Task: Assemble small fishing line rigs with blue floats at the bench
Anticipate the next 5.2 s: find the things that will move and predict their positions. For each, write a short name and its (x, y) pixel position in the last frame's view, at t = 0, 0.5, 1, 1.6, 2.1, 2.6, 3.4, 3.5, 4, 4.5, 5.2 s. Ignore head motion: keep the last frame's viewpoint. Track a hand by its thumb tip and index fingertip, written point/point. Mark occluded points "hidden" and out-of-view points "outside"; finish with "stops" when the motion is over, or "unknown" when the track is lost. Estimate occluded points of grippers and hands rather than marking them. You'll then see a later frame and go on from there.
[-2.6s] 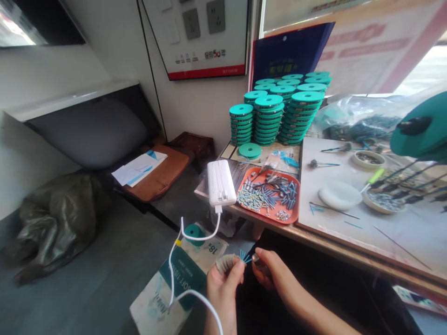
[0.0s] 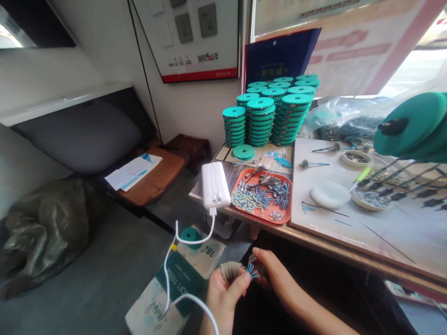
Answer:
red lighter: (254, 261) hidden hidden (271, 254) (269, 253) (270, 253) (284, 249) (305, 248) (313, 258) (304, 251) (301, 253)
bunch of thin blue tube pieces: (251, 271) (317, 213) (332, 213) (330, 218) stops
bunch of thin blue tube pieces: (308, 208) (308, 208) (308, 208) (308, 208) (307, 200) (309, 201) (306, 195) (296, 209) (277, 257) (276, 265) (274, 264)
left hand: (250, 272)/(247, 280) (313, 216)/(316, 217) (324, 211)/(327, 213) (301, 197)/(305, 195) (306, 199)/(302, 196) (309, 198)/(304, 193) (304, 195)/(310, 192) (299, 207)/(291, 198) (284, 260)/(267, 241) (283, 273)/(276, 265) (283, 268)/(281, 274)

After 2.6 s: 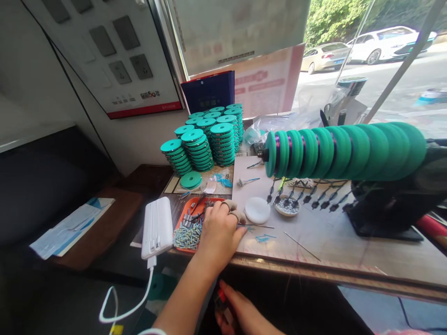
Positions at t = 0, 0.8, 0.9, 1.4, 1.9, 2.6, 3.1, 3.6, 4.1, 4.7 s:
red lighter: (222, 301) (232, 292) (242, 290) (243, 305) (236, 298) (233, 302) (233, 304) (233, 303) (232, 309) (233, 304)
bunch of thin blue tube pieces: (248, 228) (235, 230) (226, 250) (218, 312) (220, 321) (217, 321) (214, 317) (213, 314) (209, 309) (208, 312)
left hand: (244, 228)/(241, 223) (229, 233)/(233, 229) (222, 250)/(216, 240) (214, 320)/(204, 297) (220, 334)/(218, 323) (220, 327)/(222, 334) (218, 326)/outside (215, 326)/outside (210, 320)/outside (210, 324)/outside
right hand: (220, 275)/(217, 320) (236, 275)/(220, 310) (236, 292)/(227, 305) (213, 318)/(219, 318) (209, 311)/(217, 316) (206, 316)/(214, 323) (204, 321)/(212, 325) (207, 317)/(211, 331) (199, 322)/(205, 332) (203, 316)/(208, 324)

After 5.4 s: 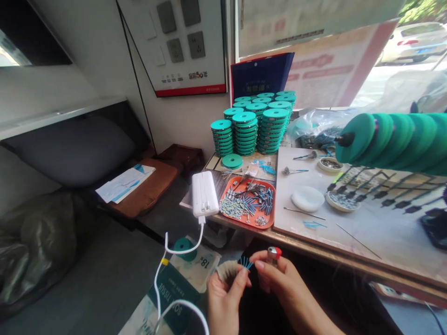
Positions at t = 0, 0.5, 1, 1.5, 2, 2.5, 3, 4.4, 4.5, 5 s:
red lighter: (272, 257) (274, 263) (255, 271) (254, 272) (252, 272) (254, 270) (254, 271) (256, 263) (260, 262) (269, 267)
bunch of thin blue tube pieces: (246, 262) (243, 262) (237, 270) (239, 270) (241, 270) (242, 273) (248, 278) (249, 281) (247, 278) (243, 275)
left hand: (247, 267)/(247, 280) (244, 266)/(244, 276) (236, 274)/(236, 285) (237, 273)/(238, 286) (240, 273)/(239, 285) (242, 275)/(241, 286) (247, 281)/(245, 290) (249, 282)/(247, 292) (248, 279)/(246, 291) (250, 279)/(249, 288)
right hand: (253, 260)/(250, 265) (246, 266)/(248, 276) (251, 253)/(258, 288) (251, 254)/(263, 291) (249, 254)/(262, 293) (250, 253)/(265, 290) (249, 255)/(261, 286) (258, 247)/(250, 278) (257, 253)/(242, 266) (245, 272)/(246, 278)

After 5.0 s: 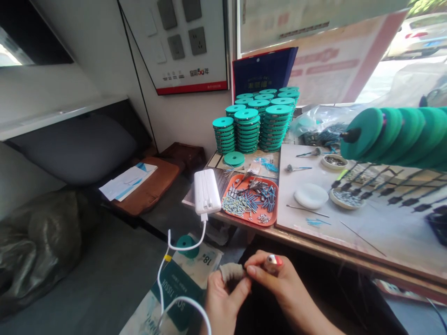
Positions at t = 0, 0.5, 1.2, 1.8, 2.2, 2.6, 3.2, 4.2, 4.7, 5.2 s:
red lighter: (272, 264) (275, 261) (269, 260) (271, 252) (283, 248) (284, 251) (283, 257) (285, 259) (280, 257) (281, 256)
bunch of thin blue tube pieces: (246, 272) (247, 270) (264, 297) (264, 278) (259, 256) (258, 256) (255, 253) (252, 254) (254, 255) (251, 251)
left hand: (253, 276)/(252, 284) (250, 274)/(248, 280) (255, 284)/(255, 291) (257, 265)/(256, 275) (268, 266)/(271, 277) (267, 260)/(272, 274) (261, 257)/(269, 272) (255, 258)/(256, 272) (261, 261)/(268, 268) (256, 257)/(263, 261)
right hand: (248, 269)/(248, 275) (248, 266)/(249, 269) (261, 291)/(265, 301) (260, 274)/(266, 275) (257, 257)/(262, 264) (259, 255)/(261, 264) (256, 254)/(255, 260) (255, 257)/(258, 263) (254, 255)/(255, 264) (255, 253)/(253, 259)

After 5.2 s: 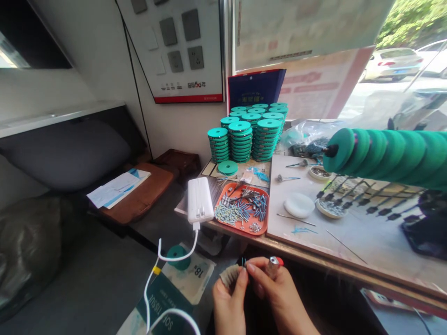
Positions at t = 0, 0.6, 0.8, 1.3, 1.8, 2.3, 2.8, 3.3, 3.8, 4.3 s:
red lighter: (273, 267) (265, 265) (270, 265) (271, 269) (253, 274) (253, 276) (251, 277) (226, 279) (215, 282) (215, 282)
bunch of thin blue tube pieces: (244, 262) (245, 272) (246, 269) (240, 266) (235, 269) (236, 271) (236, 273) (210, 279) (203, 281) (204, 281)
left hand: (248, 268)/(255, 273) (256, 276)/(260, 277) (251, 273)/(254, 278) (244, 270)/(243, 275) (235, 271)/(234, 278) (236, 274)/(235, 281) (238, 274)/(236, 283) (208, 281)/(208, 292) (199, 284)/(200, 297) (200, 284)/(202, 296)
right hand: (247, 264)/(245, 270) (245, 269)/(247, 269) (247, 272)/(248, 264) (246, 271)/(247, 277) (254, 257)/(251, 289) (249, 258)/(258, 298) (248, 259)/(256, 297) (222, 262)/(232, 297) (211, 264)/(221, 298) (211, 265)/(221, 300)

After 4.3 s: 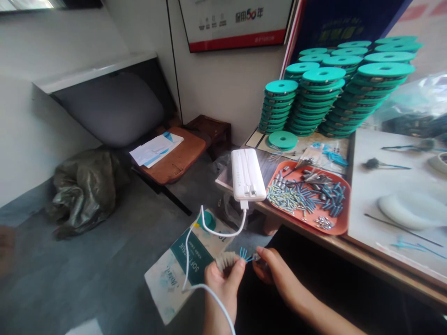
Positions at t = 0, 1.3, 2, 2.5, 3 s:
bunch of thin blue tube pieces: (246, 255) (250, 257) (253, 261) (254, 263) (255, 266)
left hand: (243, 258)/(243, 268) (248, 259)/(247, 269) (251, 262)/(248, 273) (253, 265)/(250, 274) (254, 268)/(250, 277)

